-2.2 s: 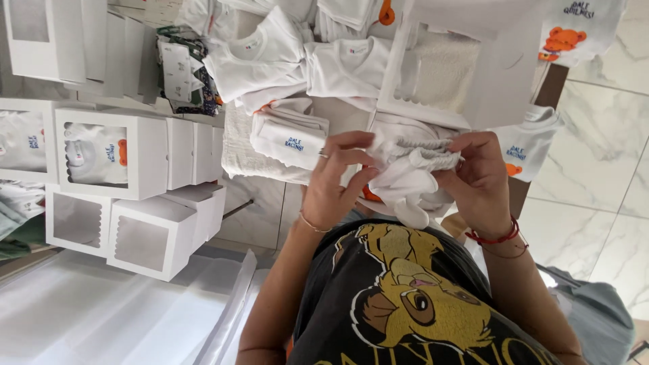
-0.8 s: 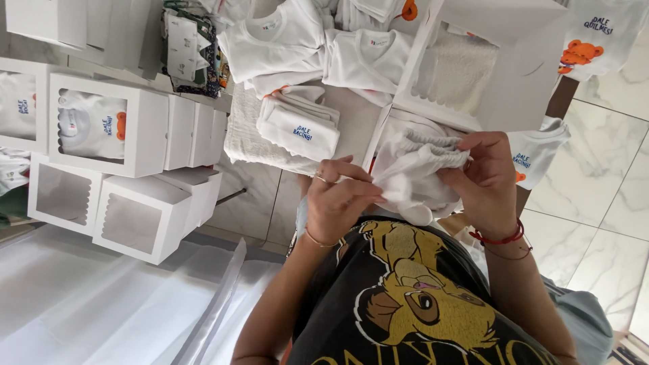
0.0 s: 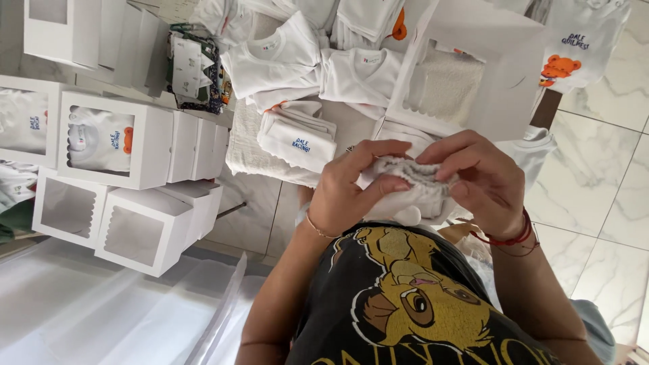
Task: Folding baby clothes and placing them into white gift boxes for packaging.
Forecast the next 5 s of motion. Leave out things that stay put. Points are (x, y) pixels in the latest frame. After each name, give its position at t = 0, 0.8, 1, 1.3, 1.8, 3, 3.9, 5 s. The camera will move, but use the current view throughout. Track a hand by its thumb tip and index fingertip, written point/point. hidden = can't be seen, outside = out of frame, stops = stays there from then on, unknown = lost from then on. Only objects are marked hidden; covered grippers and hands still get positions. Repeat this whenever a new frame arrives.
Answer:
white baby bloomers with elastic waist: (411, 186) (432, 166) (427, 166) (434, 160) (460, 151) (430, 131) (501, 158) (635, 191)
left hand: (413, 196)/(399, 145) (354, 152)/(395, 144) (360, 140)/(397, 147) (388, 154)/(401, 154) (390, 157)/(375, 113) (371, 108)/(402, 104) (462, 155)/(477, 136) (621, 231)/(598, 192)
right hand: (452, 187)/(443, 174) (484, 161)/(472, 159) (510, 156)/(472, 172) (520, 149)/(480, 158) (504, 150)/(540, 124) (483, 153)/(492, 156) (584, 237)/(592, 230) (619, 204)/outside

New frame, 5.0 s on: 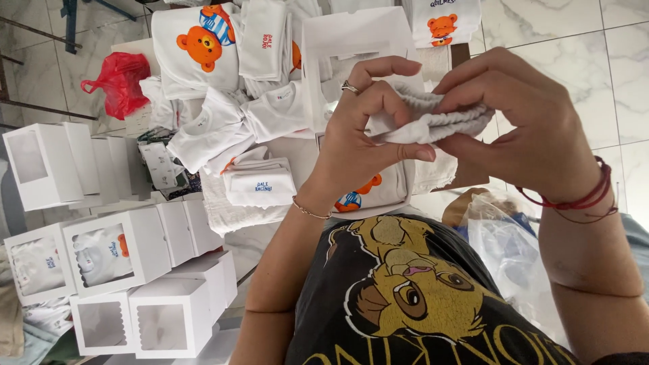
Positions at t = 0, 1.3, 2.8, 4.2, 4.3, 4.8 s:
white baby bloomers with elastic waist: (431, 117) (382, 140) (345, 171) stops
left hand: (435, 152)/(402, 130) (350, 125)/(358, 141) (311, 158)/(307, 161) (254, 159)/(238, 141) (247, 160)/(240, 145) (236, 195)/(222, 183)
right hand: (440, 130)/(443, 110) (404, 208)/(401, 177) (353, 190)/(367, 161) (364, 55)/(363, 16) (347, 61)/(343, 24) (274, 191)/(268, 172)

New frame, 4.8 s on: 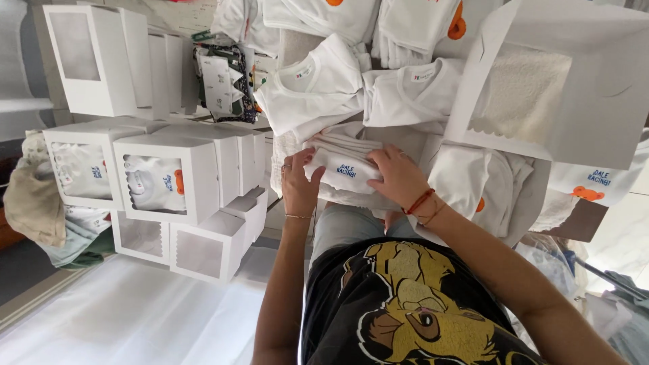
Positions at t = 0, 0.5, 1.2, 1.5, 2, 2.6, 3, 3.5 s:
small folded white cloth with blue lettering: (343, 170) (340, 162) (337, 174) (366, 210) (472, 213) (470, 192) (475, 175) (475, 175)
left hand: (323, 170)/(312, 152) (322, 182)/(324, 173) (322, 177)/(321, 164) (347, 196)/(340, 190) (454, 250)/(446, 221) (508, 217)/(512, 168) (488, 200)/(503, 192) (384, 114)/(401, 101)
right hand: (369, 182)/(369, 158) (365, 192)/(363, 184) (360, 185)/(358, 175) (383, 211)/(380, 205) (477, 179)/(467, 177) (633, 218)/(644, 204) (639, 206)/(642, 194) (412, 158)/(426, 118)

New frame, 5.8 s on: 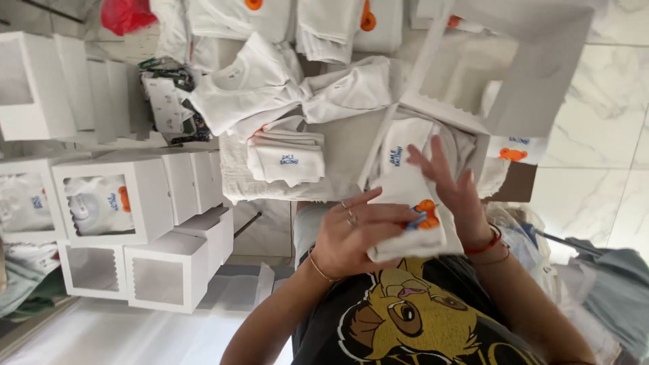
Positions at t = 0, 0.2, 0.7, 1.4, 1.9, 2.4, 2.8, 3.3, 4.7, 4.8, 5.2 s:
white gift box with window lid: (456, 120) (456, 120) (456, 120) (456, 120) (405, 123) (402, 123) (399, 122) (398, 122) (406, 119) stops
folded white wrap baby shirt: (408, 223) (423, 205) (432, 169) (419, 175) stops
folded Dale Racing bodysuit with grayish collar: hidden hidden hidden hidden hidden hidden hidden outside (428, 189) (417, 190) (419, 192)
folded white Dale Racing bodysuit: hidden hidden hidden hidden outside outside outside outside (623, 100) (619, 73) (520, 118)
left hand: (406, 236)/(406, 224) (430, 174)/(419, 167) (453, 148)/(451, 128) (412, 159)/(420, 138) (355, 175)/(349, 155) (350, 175)/(344, 154) (349, 174)/(343, 154) (346, 176)/(341, 155) (421, 213)/(427, 178) (405, 217)/(410, 181) (414, 195)/(404, 172)
right hand: (423, 174)/(420, 138) (427, 246)/(432, 195) (449, 192)/(476, 168) (557, 157)/(563, 151) (584, 35)/outside (490, 13)/outside outside outside (633, 130)/outside (609, 126)/(637, 96) (472, 184)/(461, 161)

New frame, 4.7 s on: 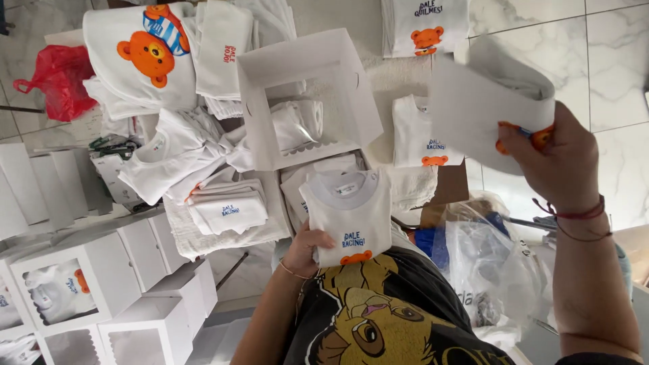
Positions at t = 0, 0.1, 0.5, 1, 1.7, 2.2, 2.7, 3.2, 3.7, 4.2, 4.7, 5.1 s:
white gift box with window lid: (319, 154) (319, 154) (319, 154) (319, 154) (322, 161) (332, 217) (329, 213) (326, 211) (328, 208) (316, 70) (335, 10) (333, 38)
folded Dale Racing bodysuit with grayish collar: (350, 218) (341, 221) (331, 228) (322, 215) (300, 227) (300, 227) (300, 227) (294, 235) (310, 227) (302, 81) (330, 9) (333, 31)
folded white Dale Racing bodysuit: (494, 106) (483, 83) (427, 132) stops
left hand: (335, 247)/(343, 209) (326, 252)/(329, 215) (320, 234)/(317, 209) (307, 224)/(302, 198) (262, 143)/(256, 119) (287, 240)/(264, 203) (282, 238)/(280, 219) (298, 234)/(276, 212) (305, 230)/(284, 208) (313, 123)/(271, 84) (304, 35)/(298, 38) (268, 164)/(263, 144)
right hand: (497, 137)/(512, 114) (480, 135)/(489, 107) (372, 213)/(365, 190) (349, 215)/(347, 178) (368, 119)/(351, 103) (367, 237)/(363, 182) (382, 222)/(359, 221) (349, 210)/(361, 182) (356, 207)/(361, 214) (380, 102)/(371, 95) (384, 38)/(387, 48) (324, 85)/(323, 48)

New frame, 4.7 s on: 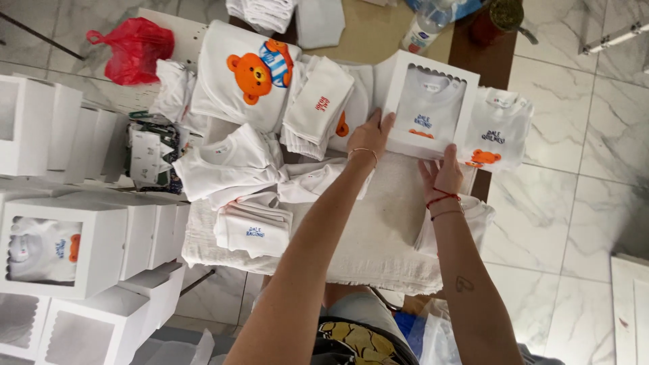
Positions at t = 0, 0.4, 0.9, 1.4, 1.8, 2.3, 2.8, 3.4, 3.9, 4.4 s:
white gift box with window lid: (428, 106) (416, 133) stops
folded Dale Racing bodysuit with grayish collar: (430, 106) (423, 122) (423, 122) (423, 122) (423, 122) (423, 122) (423, 122) (423, 122) (423, 122) hidden
white gift box with window lid: (91, 330) (91, 330) (91, 330) (104, 323) (88, 352) (219, 277) (366, 263) (359, 249) (358, 236) (361, 236)
left hand: (396, 114)/(382, 111) (334, 206)/(337, 188) (105, 364)/(132, 358) outside outside (167, 358)/(167, 316) (343, 314)/(319, 257) (352, 273)/(307, 231) (330, 267)/(300, 234) (331, 296)/(325, 274)
right hand: (456, 142)/(449, 147) (402, 159)/(418, 134) (338, 165)/(335, 149) (157, 310)/(142, 298) (142, 336)/(125, 328) (224, 316)/(242, 249) (430, 291)/(409, 279) (370, 284)/(385, 234) (367, 278)/(385, 218) (377, 251)/(387, 197)

